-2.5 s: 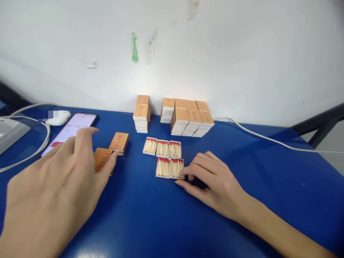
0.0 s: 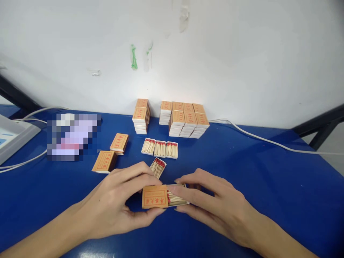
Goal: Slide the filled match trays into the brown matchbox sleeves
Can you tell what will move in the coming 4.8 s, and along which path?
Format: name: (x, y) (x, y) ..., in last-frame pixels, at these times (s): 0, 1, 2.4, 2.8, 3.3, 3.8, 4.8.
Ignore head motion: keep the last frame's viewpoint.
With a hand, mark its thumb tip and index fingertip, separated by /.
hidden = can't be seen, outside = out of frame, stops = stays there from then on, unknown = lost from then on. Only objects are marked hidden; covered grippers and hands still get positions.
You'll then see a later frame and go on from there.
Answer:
filled match tray: (176, 195) (177, 192) (186, 256) hidden hidden hidden hidden
filled match tray: (157, 168) (157, 168) (157, 168) (157, 168) (157, 168) (157, 168) (169, 183)
brown matchbox sleeve: (155, 196) (154, 195) (170, 241) outside (184, 197) (188, 178) (187, 176)
brown matchbox sleeve: (104, 161) (104, 161) (104, 161) (104, 161) (104, 161) (104, 160) (128, 169)
left hand: (158, 199)/(163, 187) (159, 201)/(162, 184) outside/(179, 184) outside/(191, 205) (124, 140)/(117, 133) (118, 157)/(103, 153) (132, 171)/(130, 161)
right hand: (182, 205)/(172, 190) (183, 204)/(170, 193) outside/(161, 216) outside (170, 213)/(183, 190) (179, 185)/(182, 165) (174, 196)/(175, 189)

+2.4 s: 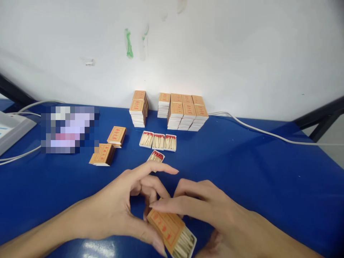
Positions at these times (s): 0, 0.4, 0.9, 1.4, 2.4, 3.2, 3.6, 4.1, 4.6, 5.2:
filled match tray: (156, 158) (156, 158) (156, 158) (156, 158) (166, 173) (163, 174) (163, 178) (167, 177) stops
brown matchbox sleeve: (166, 227) (164, 247) (182, 187) (185, 169) (184, 166) stops
brown matchbox sleeve: (102, 154) (102, 154) (102, 154) (101, 152) (125, 160) (140, 178) (142, 176) (146, 173) (149, 172) (151, 179)
left hand: outside/(176, 174) outside/(188, 195) (119, 130)/(112, 124) (115, 149)/(100, 146) (129, 162)/(127, 153) (146, 182)/(146, 173) (147, 177)/(151, 170) (151, 175)/(156, 165) (146, 171)/(157, 162) (157, 187)/(162, 170)
right hand: outside/(158, 205) outside/(152, 248) (168, 202)/(181, 181) (177, 176)/(180, 157) (171, 186)/(172, 179) (168, 180)/(169, 172) (169, 184)/(168, 173) (172, 186)/(170, 172) (176, 183)/(174, 171) (174, 184)/(169, 176)

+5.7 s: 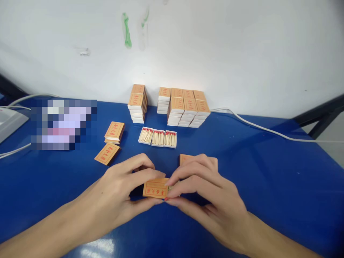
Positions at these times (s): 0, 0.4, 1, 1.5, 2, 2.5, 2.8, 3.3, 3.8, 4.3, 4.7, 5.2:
filled match tray: (169, 181) (169, 184) (170, 176) (173, 182) (173, 179) (177, 210) hidden hidden hidden hidden hidden hidden
brown matchbox sleeve: (156, 188) (153, 185) (153, 177) (156, 182) (155, 179) (161, 205) (165, 228) (172, 233) (170, 188) (168, 182) (178, 168) (187, 160)
left hand: (158, 191)/(168, 181) (155, 190)/(166, 178) (158, 185)/(163, 170) (161, 189)/(167, 174) (160, 187)/(166, 169) (167, 223)/(173, 193) outside/(165, 190) (168, 246)/(182, 187) (171, 213)/(171, 166) (164, 196)/(168, 160) (152, 176)/(153, 137) (124, 130)/(113, 112)
right hand: (170, 194)/(171, 197) (175, 181)/(173, 184) (179, 176)/(178, 179) (175, 181)/(174, 183) (179, 177)/(176, 165) (170, 225)/(168, 183) outside/(157, 207) (168, 248)/(164, 229) (182, 195)/(169, 182) (170, 197)/(166, 166) (181, 176)/(180, 152) (184, 166)/(190, 152)

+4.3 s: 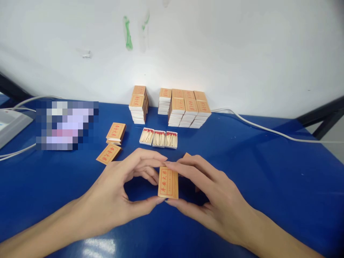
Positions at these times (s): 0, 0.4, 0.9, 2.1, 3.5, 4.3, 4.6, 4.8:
filled match tray: (171, 140) (171, 140) (171, 140) (171, 140) (179, 162) (175, 173) (174, 176) (174, 180)
brown matchbox sleeve: (168, 183) (178, 169) (188, 161) (197, 155) (201, 148) stops
brown matchbox sleeve: (116, 131) (116, 131) (116, 131) (116, 130) (150, 173) (152, 169) (153, 172) (155, 176)
left hand: (164, 197)/(168, 161) (153, 177)/(153, 138) (125, 131)/(114, 113) (121, 133)/(113, 114) (147, 180)/(160, 157) (152, 175)/(156, 153) (151, 176)/(157, 155) (153, 181)/(163, 161)
right hand: (171, 198)/(167, 166) (181, 177)/(180, 152) (184, 167)/(190, 153) (191, 159)/(190, 142) (182, 166)/(180, 159) (174, 174)/(175, 167) (175, 177)/(174, 171) (172, 182)/(171, 174)

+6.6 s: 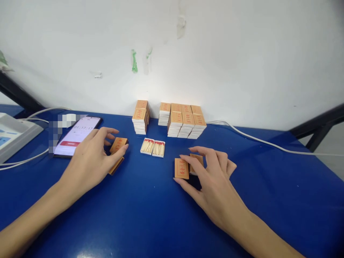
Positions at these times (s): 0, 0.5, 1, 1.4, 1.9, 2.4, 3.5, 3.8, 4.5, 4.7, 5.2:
filled match tray: (159, 148) (159, 148) (159, 148) (160, 150) (169, 180) (172, 184) (169, 189) (170, 190) hidden hidden hidden
brown matchbox sleeve: (182, 169) (182, 162) stops
brown matchbox sleeve: (118, 145) (129, 144) (147, 187) (146, 185) (141, 178) (144, 185) (151, 183) (154, 186) (160, 200) (161, 200) (178, 189)
left hand: (126, 143)/(118, 134) (132, 150)/(131, 137) (143, 190)/(161, 164) (141, 188)/(154, 172) (138, 182)/(135, 176) (141, 189)/(142, 180) (146, 187)/(142, 185) (150, 192)/(147, 189) (157, 215)/(163, 184) (157, 217)/(164, 184) (131, 160)/(117, 150)
right hand: (180, 172)/(183, 159) (180, 178)/(173, 163) (155, 193)/(157, 166) (161, 193)/(159, 167) (174, 195)/(168, 192) (171, 189)/(182, 187) (174, 191)/(174, 187) (174, 192)/(174, 187) (161, 220)/(163, 195) (162, 216)/(164, 195) (175, 196)/(172, 178)

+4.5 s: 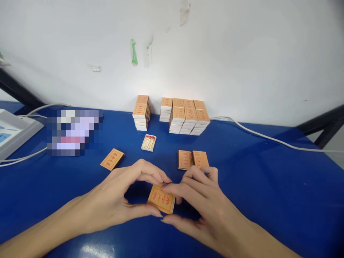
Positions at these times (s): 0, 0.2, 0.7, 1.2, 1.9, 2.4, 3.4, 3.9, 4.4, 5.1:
filled match tray: (149, 143) (149, 143) (149, 143) (149, 143) (152, 143) (159, 165) (163, 184) (163, 194) hidden hidden
brown matchbox sleeve: (162, 199) (162, 198) (180, 187) (183, 185) (181, 189) stops
brown matchbox sleeve: (112, 159) (112, 159) (115, 156) (128, 156) (126, 157) (132, 163) (142, 176) (146, 187) (152, 231) (170, 205)
left hand: (159, 212)/(164, 181) (159, 214)/(165, 182) (132, 156)/(118, 147) (140, 160)/(142, 150) (140, 162)/(141, 145) (147, 171)/(145, 149) (150, 186)/(158, 169) (154, 201)/(164, 179) outside/(172, 169) outside/(172, 164)
right hand: (163, 217)/(165, 193) (163, 213)/(165, 193) (177, 193)/(174, 176) (177, 188)/(178, 169) (148, 149)/(162, 144) (168, 169)/(170, 163) (172, 186)/(170, 180) (162, 205)/(167, 187) outside/(150, 213) (164, 224)/(172, 185)

